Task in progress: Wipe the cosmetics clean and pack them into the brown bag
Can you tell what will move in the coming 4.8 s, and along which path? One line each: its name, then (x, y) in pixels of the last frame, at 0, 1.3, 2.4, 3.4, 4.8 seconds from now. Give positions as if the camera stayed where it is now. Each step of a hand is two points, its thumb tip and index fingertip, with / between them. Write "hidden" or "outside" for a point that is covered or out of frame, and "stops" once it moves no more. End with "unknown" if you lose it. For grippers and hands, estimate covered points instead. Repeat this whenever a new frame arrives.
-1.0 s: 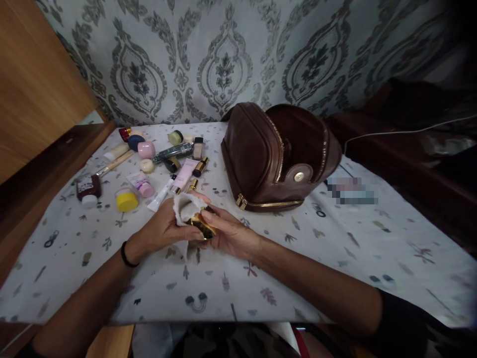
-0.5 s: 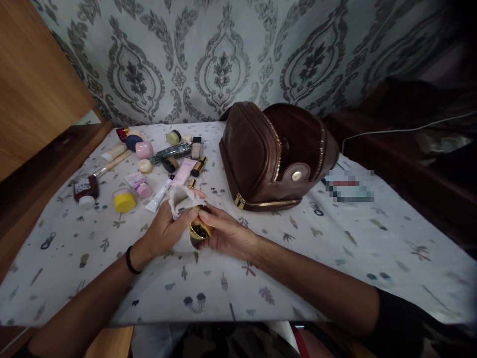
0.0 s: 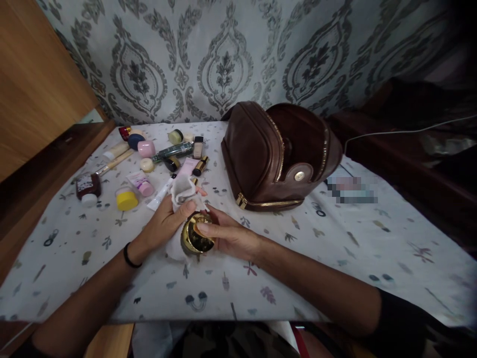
glass cream jar with gold lid: (197, 232) (208, 210) (204, 203) (208, 198) (211, 196)
white wipe: (181, 197) (200, 202) (194, 189) (192, 193) (197, 193)
left hand: (195, 199)/(203, 194) (214, 229)/(206, 182) (210, 216)/(205, 181) (212, 216)/(208, 199) (191, 208)/(205, 173)
right hand: (198, 225)/(188, 210) (209, 198)/(197, 199) (209, 202)/(206, 199) (212, 201)/(211, 191) (213, 193)/(215, 192)

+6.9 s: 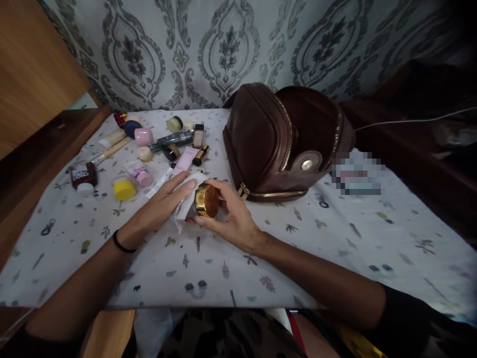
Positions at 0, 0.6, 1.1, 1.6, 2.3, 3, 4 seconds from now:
left hand: (195, 178)/(200, 183) (194, 179)/(191, 187) (201, 186)/(204, 181) unknown
right hand: (193, 218)/(201, 181) (192, 220)/(201, 186) (193, 220)/(199, 186) (192, 221)/(198, 188) (190, 220)/(199, 188) (191, 221)/(199, 189) (192, 222)/(195, 191)

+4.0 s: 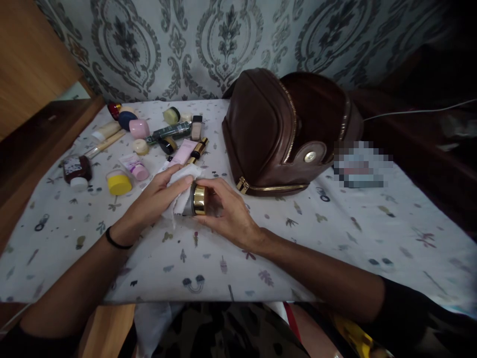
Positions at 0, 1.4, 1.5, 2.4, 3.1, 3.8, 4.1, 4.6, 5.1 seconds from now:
glass cream jar with gold lid: (195, 198) (195, 197) (195, 198) (187, 199) (194, 195) (206, 189) (208, 188) (209, 192) (248, 157)
white wipe: (182, 192) (182, 192) (182, 192) (175, 192) (184, 189) (193, 186) (196, 186) (197, 190) (187, 206)
left hand: (194, 176)/(195, 174) (195, 173)/(198, 172) (195, 174)/(198, 172) (191, 170)/(186, 178) unknown
right hand: (189, 217)/(192, 184) (189, 215)/(194, 182) (189, 214)/(194, 182) (188, 219)/(190, 184) (187, 213)/(199, 183) (206, 181)/(206, 188) (215, 169)/(209, 197) (220, 166)/(210, 206) unknown

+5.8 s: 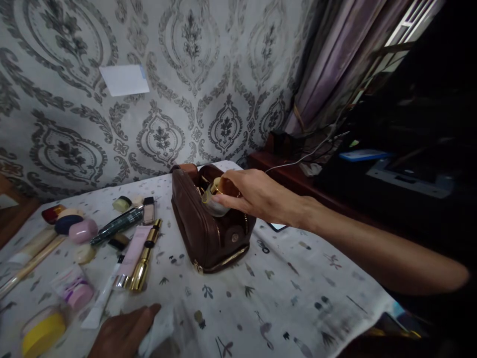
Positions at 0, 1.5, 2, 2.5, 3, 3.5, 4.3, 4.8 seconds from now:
white wipe: (160, 334) hidden hidden (153, 316) (165, 318) (168, 313) (170, 301) (114, 287)
beige foundation bottle with black cap: (148, 211) (148, 211) (148, 211) (148, 211) (148, 211) (148, 211) (146, 207) (138, 253)
right hand: (212, 196)/(226, 194) (235, 268)/(244, 258) unknown

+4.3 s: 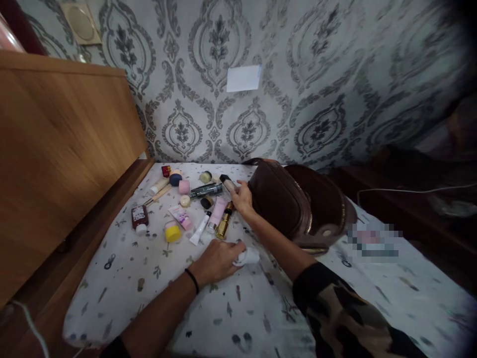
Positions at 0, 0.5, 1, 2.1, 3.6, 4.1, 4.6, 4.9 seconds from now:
white wipe: (248, 258) (219, 228) (237, 227) (241, 251) (235, 246) (242, 253) stops
beige foundation bottle with black cap: (229, 185) (239, 213) (246, 253) (259, 266) (253, 262) stops
left hand: (240, 262)/(241, 258) (226, 226)/(224, 219) (244, 215)/(237, 225) (248, 231)/(241, 243) (240, 227)/(235, 237) (248, 235)/(241, 247) stops
right hand: (231, 189)/(235, 181) (252, 225)/(245, 215) (258, 250)/(243, 243) (258, 256)/(245, 263) (253, 263)/(246, 266) (253, 263)/(245, 268) (250, 260)/(243, 264) (245, 262)/(245, 266)

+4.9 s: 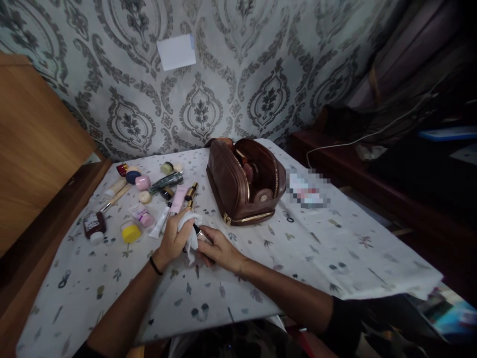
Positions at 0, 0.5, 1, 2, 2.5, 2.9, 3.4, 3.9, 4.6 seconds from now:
white wipe: (190, 234) (191, 223) (189, 229) (194, 226) (193, 229) (194, 229) (193, 224) (199, 229) (208, 235)
beige foundation bottle with black cap: (203, 241) (208, 230) (205, 237) (211, 230) (209, 233) (212, 233) (208, 231) (208, 228) (211, 218)
left hand: (193, 217)/(191, 229) (200, 222)/(198, 207) (189, 210)/(189, 220) (198, 216)/(198, 210) (194, 211)/(196, 214) (200, 217)/(199, 215) (194, 209)/(194, 212) unknown
right hand: (190, 242)/(196, 245) (198, 231)/(200, 226) (196, 233)/(198, 236) (204, 222)/(201, 225) (204, 222)/(201, 230) (207, 218)/(204, 227) (202, 225)/(201, 228) (207, 218)/(206, 224) (216, 212)/(212, 219)

